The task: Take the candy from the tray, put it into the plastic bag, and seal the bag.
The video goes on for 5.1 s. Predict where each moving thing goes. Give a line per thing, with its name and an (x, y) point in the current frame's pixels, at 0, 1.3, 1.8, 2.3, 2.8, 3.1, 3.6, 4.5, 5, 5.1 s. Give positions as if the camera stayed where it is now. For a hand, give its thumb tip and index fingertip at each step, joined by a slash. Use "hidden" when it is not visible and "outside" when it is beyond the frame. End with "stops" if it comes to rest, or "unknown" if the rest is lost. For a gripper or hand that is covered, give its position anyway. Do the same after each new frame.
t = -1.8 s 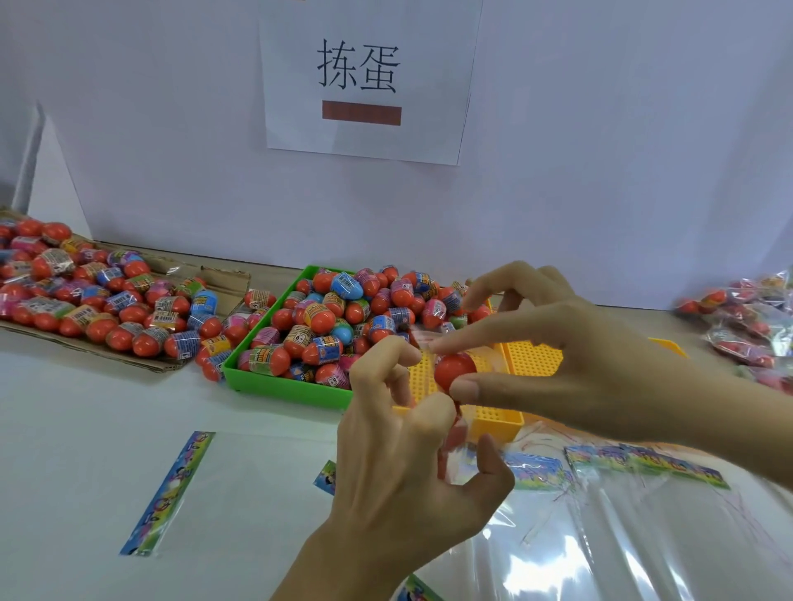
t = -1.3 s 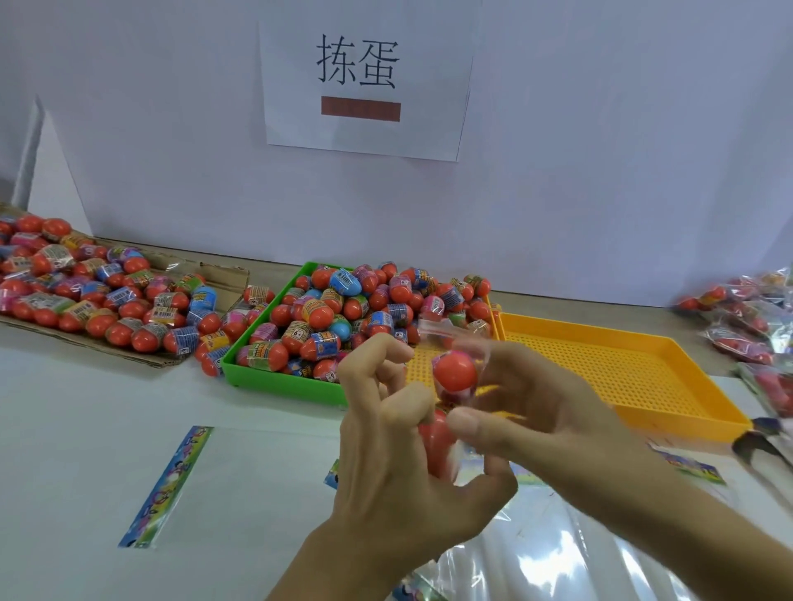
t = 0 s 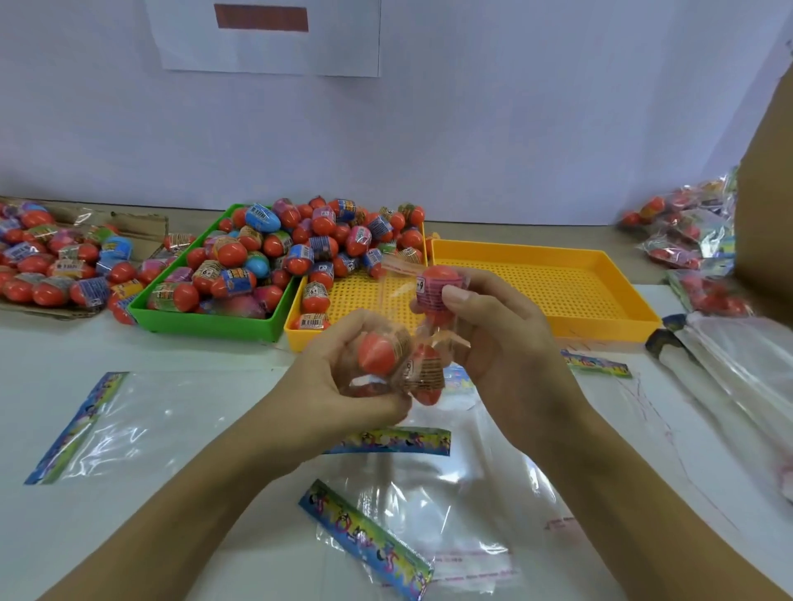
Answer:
clear plastic bag with candy eggs: (399, 366) (401, 370) (423, 378) (392, 372) (391, 365) (393, 372) (386, 444) (375, 454) (313, 347) (320, 353)
red candy egg with pink label: (439, 291) (432, 294) (442, 355) (411, 351) (413, 336) (410, 345) (425, 421) (415, 433) (324, 313) (330, 318)
thin adhesive backing strip: hidden hidden hidden (403, 275) (397, 258) (397, 267) (411, 291) (439, 338) (483, 318) (466, 336)
left hand: (414, 408)/(409, 357) (394, 326)/(424, 314) (400, 330)/(420, 314) (341, 273)/(391, 305) (374, 326)/(393, 317) (342, 295)/(376, 294) (405, 336)/(415, 323) (401, 349)/(410, 350) (250, 269)/(265, 255) (256, 268)/(270, 257)
right hand: (443, 299)/(425, 287) (440, 282)/(412, 289) (468, 268)/(422, 292) (399, 320)/(392, 336) (418, 304)/(403, 326) (421, 308)/(408, 332) (417, 323)/(419, 302) (480, 297)/(481, 314) (513, 286)/(505, 292) (486, 315)/(480, 318)

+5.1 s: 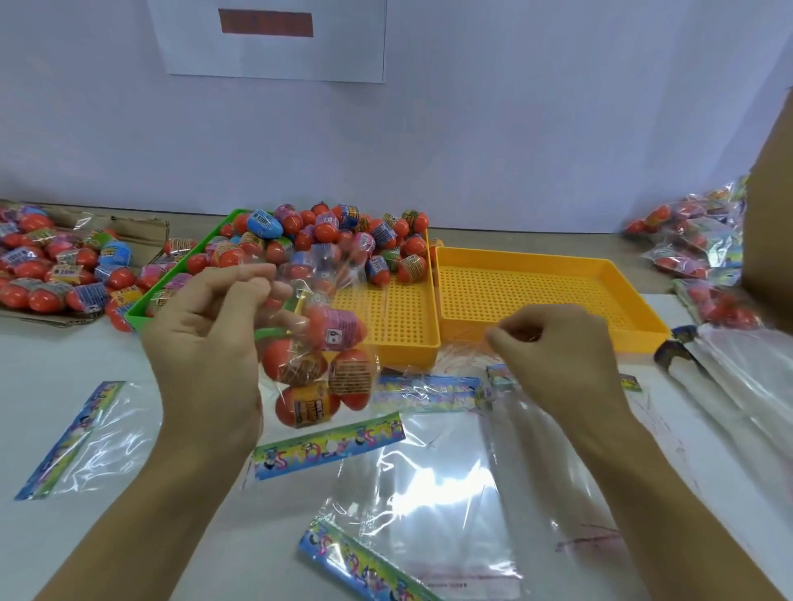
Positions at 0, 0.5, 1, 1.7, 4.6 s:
clear plastic bag with candy eggs: (322, 366) (338, 384) (370, 409) (393, 385) (399, 409)
red candy egg with pink label: (333, 330) (361, 358) (382, 386) (413, 354) (412, 348)
left hand: (258, 278)/(272, 266) (297, 290)/(314, 281) (339, 307)/(357, 303) (336, 282)/(363, 298) (365, 324)/(356, 350)
right hand: (491, 325)/(485, 328) (464, 310)/(491, 341) (444, 320)/(413, 326) (440, 326)/(418, 329) (493, 324)/(448, 334)

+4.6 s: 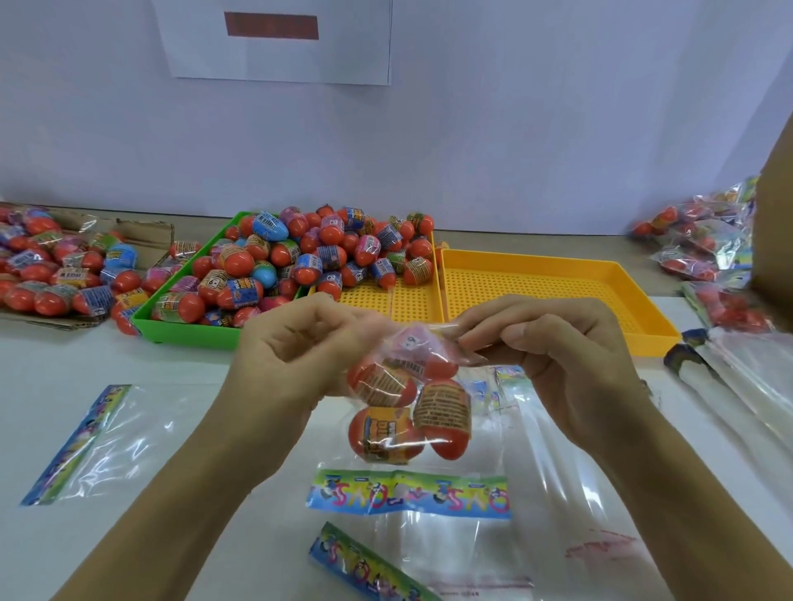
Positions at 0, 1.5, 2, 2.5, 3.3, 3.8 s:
clear plastic bag with candy eggs: (411, 415) (448, 308) hidden hidden hidden hidden
clear plastic bag with colorful header: (411, 539) (411, 539) (413, 502) (415, 468) (409, 467) (415, 347)
left hand: (377, 328)/(367, 355) (360, 313)/(306, 255) unknown
right hand: (506, 328)/(461, 339) (454, 321)/(449, 269) unknown

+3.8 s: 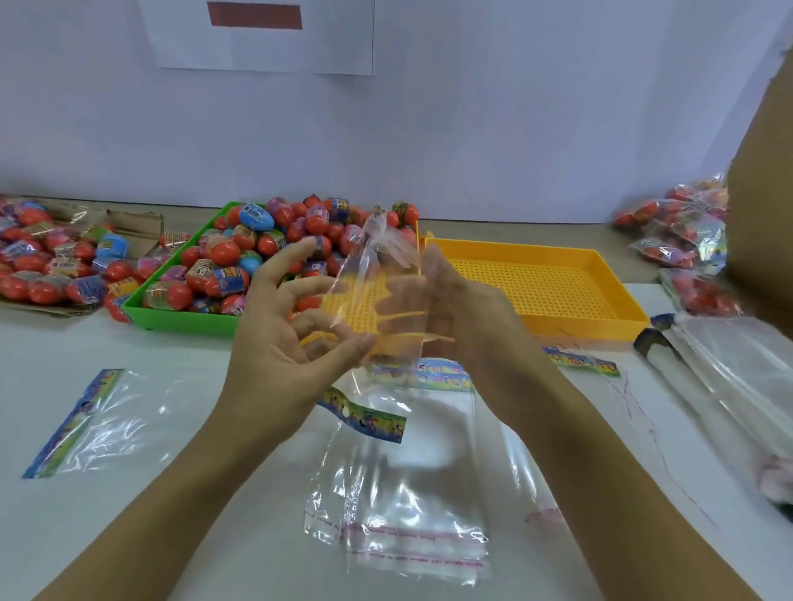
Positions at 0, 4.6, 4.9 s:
clear plastic bag with colorful header: (375, 328) (347, 337) (297, 347)
left hand: (369, 344)/(322, 245) (336, 361)/(338, 340) (345, 377)/(353, 351)
right hand: (407, 259)/(377, 297) (449, 299)/(439, 274) (386, 298)/(392, 346)

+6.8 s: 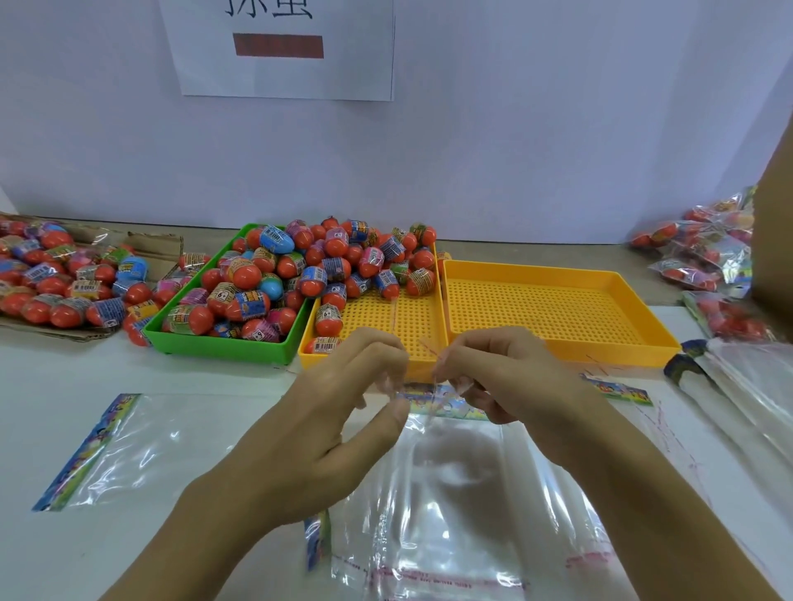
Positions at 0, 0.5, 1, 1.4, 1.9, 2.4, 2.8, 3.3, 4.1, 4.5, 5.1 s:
clear plastic bag with colorful header: (372, 452) (352, 428) (336, 371) (334, 375) (309, 352) (330, 355) (331, 354) (328, 356) (348, 374) (336, 377) (317, 402)
red candy egg with orange label: (420, 283) (420, 283) (406, 283) (353, 317) (290, 385) hidden hidden hidden hidden hidden hidden
red candy egg with blue label: hidden hidden hidden hidden hidden hidden hidden (370, 264) (330, 386) (327, 382) hidden
red candy egg with magenta label: hidden hidden hidden hidden hidden hidden hidden (401, 294) (367, 254) (370, 295) (423, 448)
left hand: (411, 398)/(414, 387) (395, 424)/(384, 391) (355, 395)/(335, 352) (364, 385)/(335, 345) (344, 352)/(280, 316) (342, 381)/(322, 339) (343, 383)/(324, 339) (339, 382)/(318, 338) (375, 382)/(329, 340) (368, 371)/(331, 331) (365, 363)/(358, 378)
right hand: (438, 370)/(437, 386) (444, 281)/(456, 308) (396, 276)/(405, 274) (364, 309)/(358, 299) (403, 270)/(398, 245) (370, 284)/(374, 255) (376, 289)/(377, 289) (366, 263)/(377, 240) (338, 205)/(375, 177) (330, 309)/(366, 293) (369, 432)/(412, 429)

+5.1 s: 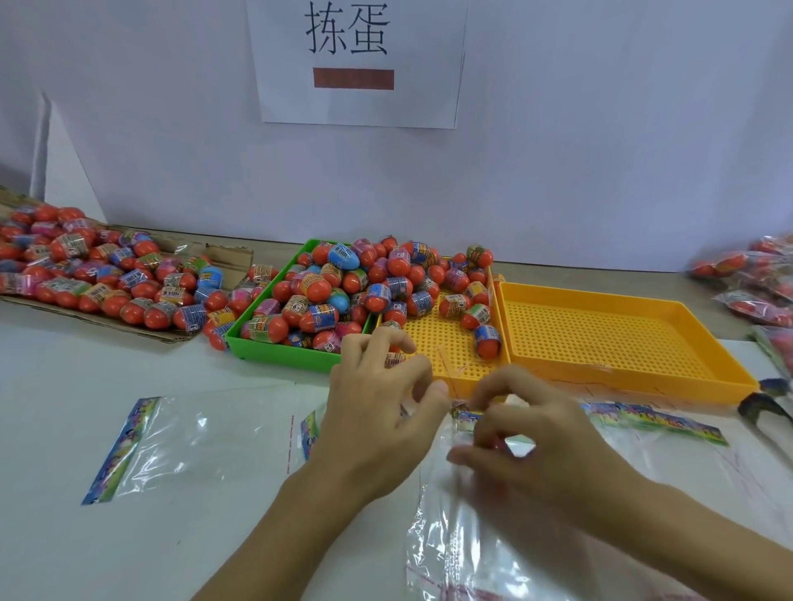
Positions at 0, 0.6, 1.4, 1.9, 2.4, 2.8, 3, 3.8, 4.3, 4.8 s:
clear plastic bag with colorful header: (390, 415) (393, 429) (410, 436) (412, 438) (404, 438) (410, 440) (417, 439) (415, 458) (418, 458) (425, 468)
red candy egg with magenta label: (496, 468) (549, 444) (439, 437) (444, 439) hidden hidden hidden (437, 447) hidden hidden
red candy egg with blue label: (487, 341) (487, 341) (487, 341) (487, 343) (474, 381) (485, 416) (473, 408) (513, 437) (489, 428) (453, 453)
left hand: (440, 381)/(427, 395) (452, 437)/(438, 432) (473, 464)/(463, 415) (456, 464)/(463, 427) (469, 479)/(467, 439) (470, 495)/(490, 445) (476, 497)/(494, 451) (469, 486)/(462, 446) (474, 486)/(478, 462) (506, 502)/(488, 414)
right hand: (443, 449)/(482, 449) (524, 466)/(529, 419) (461, 421)/(446, 425) (484, 342)/(472, 313) (470, 373)/(472, 370) (479, 427)/(490, 413) (478, 425)/(489, 409) (496, 465)/(492, 430) (489, 448)/(495, 421) (470, 479)/(456, 443)

